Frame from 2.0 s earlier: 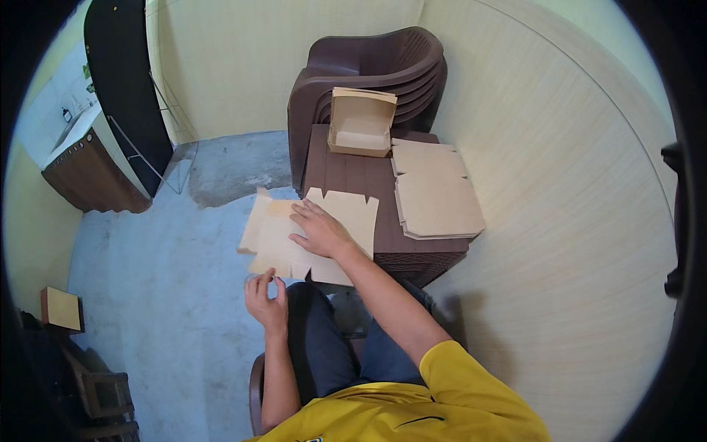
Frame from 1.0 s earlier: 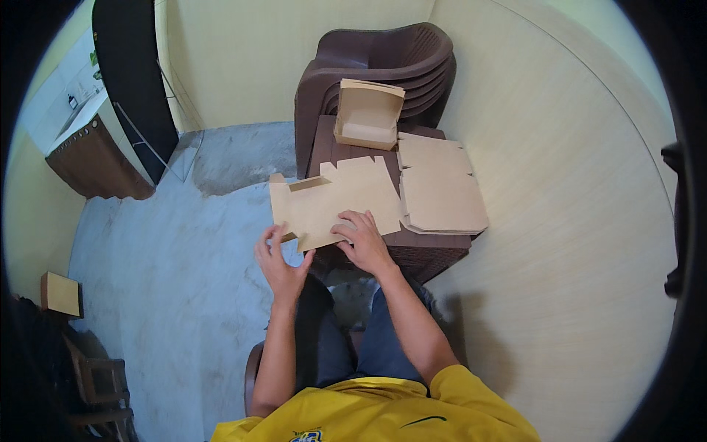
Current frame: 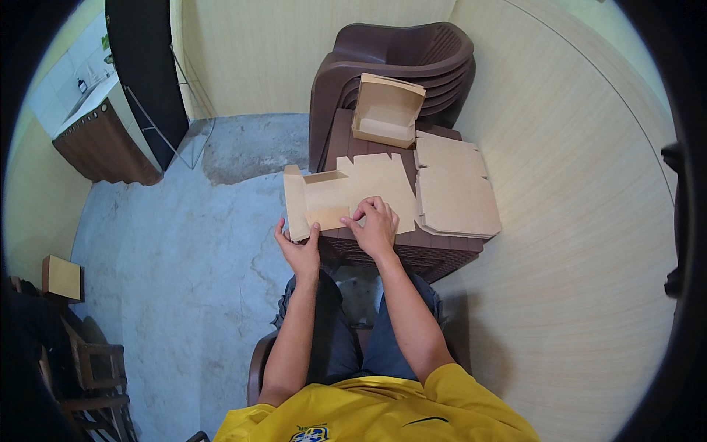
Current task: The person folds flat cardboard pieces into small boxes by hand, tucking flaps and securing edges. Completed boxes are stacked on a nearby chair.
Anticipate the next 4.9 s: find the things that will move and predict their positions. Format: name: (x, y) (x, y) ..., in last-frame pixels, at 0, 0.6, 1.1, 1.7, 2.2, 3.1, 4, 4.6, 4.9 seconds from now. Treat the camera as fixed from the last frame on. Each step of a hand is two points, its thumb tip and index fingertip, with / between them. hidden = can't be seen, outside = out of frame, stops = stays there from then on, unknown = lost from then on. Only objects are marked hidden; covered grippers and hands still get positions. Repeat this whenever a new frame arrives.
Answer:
left hand: (314, 223)/(289, 216) (326, 220)/(313, 217) (317, 222)/(312, 219) (320, 226)/(315, 222) (311, 227)/(316, 226) (352, 248)/(346, 219) (351, 218)/(345, 218) stops
right hand: (343, 220)/(358, 221) (336, 225)/(357, 220) (346, 223)/(357, 214) (335, 224)/(356, 208) (345, 223)/(356, 208) (367, 247)/(357, 224) (361, 219)/(365, 213) (353, 224)/(363, 197) (357, 224)/(363, 199)

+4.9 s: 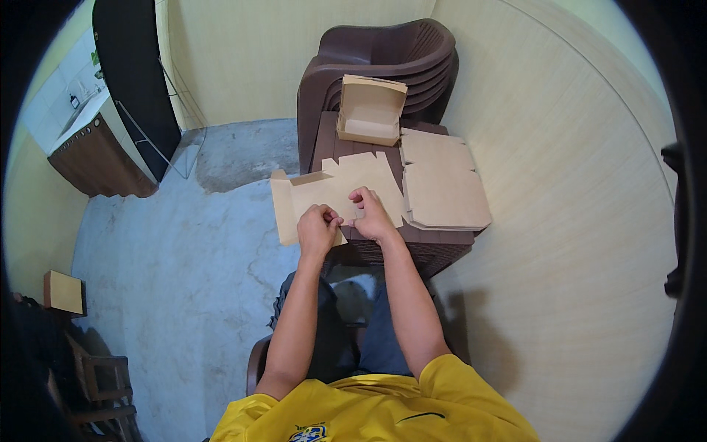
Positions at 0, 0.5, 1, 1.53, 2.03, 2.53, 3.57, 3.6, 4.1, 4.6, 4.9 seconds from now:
left hand: (340, 221)/(332, 219) (338, 224)/(331, 218) (347, 223)/(331, 219) (343, 217)/(328, 208) (319, 176)/(314, 165) (329, 187)/(321, 161) (329, 186)/(329, 178) stops
right hand: (346, 224)/(351, 199) (363, 222)/(357, 204) (371, 218)/(360, 205) (360, 210)/(357, 203) (342, 192)/(352, 195) (340, 176)/(348, 160) (344, 180)/(335, 175) stops

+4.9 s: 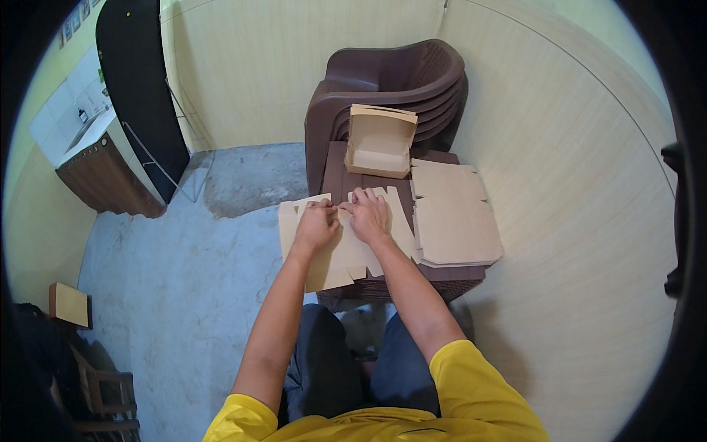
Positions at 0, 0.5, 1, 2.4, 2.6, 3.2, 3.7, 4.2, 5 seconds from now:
flat brown cardboard box blank: (345, 239) (345, 239) (350, 240) (356, 249) (358, 250) stops
left hand: (334, 223)/(334, 210) (349, 228)/(337, 205) (349, 223)/(336, 198) (311, 251)/(301, 262) (331, 222)/(322, 223) (365, 207)/(367, 200) (364, 206)/(364, 198) (367, 208)/(363, 197) (370, 216)/(362, 197)
right hand: (353, 212)/(342, 206) (357, 210)/(350, 203) (370, 201)/(373, 194) (375, 220)/(392, 211) (377, 218)/(395, 205) (380, 217)/(387, 201) (374, 223)/(371, 206) (377, 236)/(377, 220) (375, 214)/(381, 212)

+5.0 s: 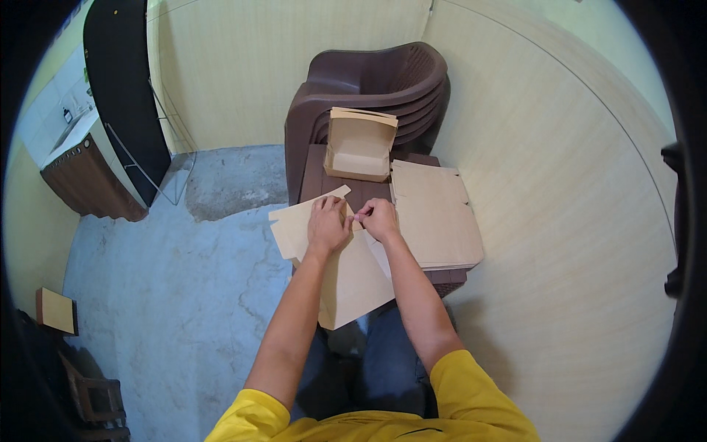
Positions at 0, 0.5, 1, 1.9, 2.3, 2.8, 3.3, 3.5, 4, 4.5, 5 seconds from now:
flat brown cardboard box blank: (344, 256) (341, 258) (344, 257) (347, 256) (343, 257) (315, 258) (327, 237) (344, 232) (380, 227) stops
left hand: (350, 219)/(342, 201) (348, 219)/(338, 203) (349, 221)/(339, 204) (348, 220)/(337, 202) (279, 219)/(264, 210) (264, 290)/(264, 278) (288, 293)/(288, 287) (308, 285)/(309, 275) (348, 270)/(348, 263) (344, 257)/(344, 251) (341, 257)/(339, 249)
right hand: (355, 218)/(361, 215) (346, 200)/(352, 200) (356, 219)/(363, 216) (361, 229)/(368, 224) (360, 227)/(355, 216) (315, 227)/(302, 218) (366, 226)/(377, 215) (389, 223)/(399, 204) (385, 253)/(385, 237) (363, 257)/(369, 254) (352, 258)/(367, 239)

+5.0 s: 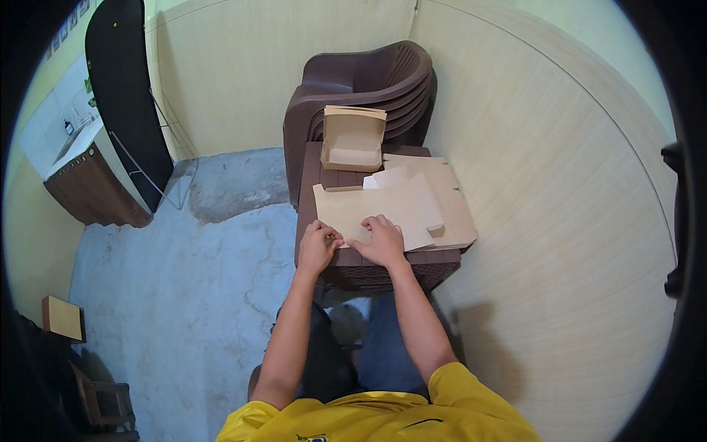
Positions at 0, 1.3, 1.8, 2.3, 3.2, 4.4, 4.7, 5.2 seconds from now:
flat brown cardboard box blank: (376, 212) (376, 211) (370, 213) (369, 212) (370, 213) (359, 225) (341, 230) (334, 222)
left hand: (340, 243)/(338, 236) (338, 251)/(339, 238) (330, 266)/(326, 254) (330, 248)/(328, 243) (325, 252)/(323, 243) (297, 243)/(290, 238) (299, 280)/(295, 276) (313, 283)/(316, 274)
right hand: (351, 244)/(365, 226) (372, 242)/(368, 222) (354, 250)/(350, 238) (350, 255)/(343, 236) (336, 269)/(331, 252) (352, 289)/(353, 282) (362, 290)/(361, 283) (376, 268)/(373, 262)

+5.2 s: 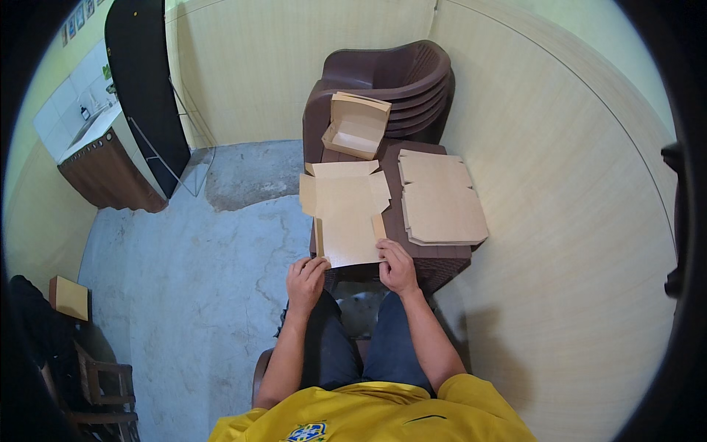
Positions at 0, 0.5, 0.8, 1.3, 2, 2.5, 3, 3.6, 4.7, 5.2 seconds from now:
left hand: (323, 272)/(326, 263) (321, 260)/(324, 256) (320, 258)/(327, 243) (323, 262)/(320, 250) (332, 266)/(327, 254) (333, 252)/(325, 250) (329, 244)/(315, 230) (344, 245)/(322, 242) (322, 245)/(299, 242) (339, 262)/(335, 227)
right hand: (386, 260)/(383, 255) (384, 259)/(382, 252) (385, 263)/(382, 247) (385, 260)/(387, 251) (388, 260)/(392, 251) (384, 247)/(389, 243) (381, 241)/(390, 238) (378, 243)/(386, 232) (374, 245)/(387, 230) (377, 260)/(383, 234)

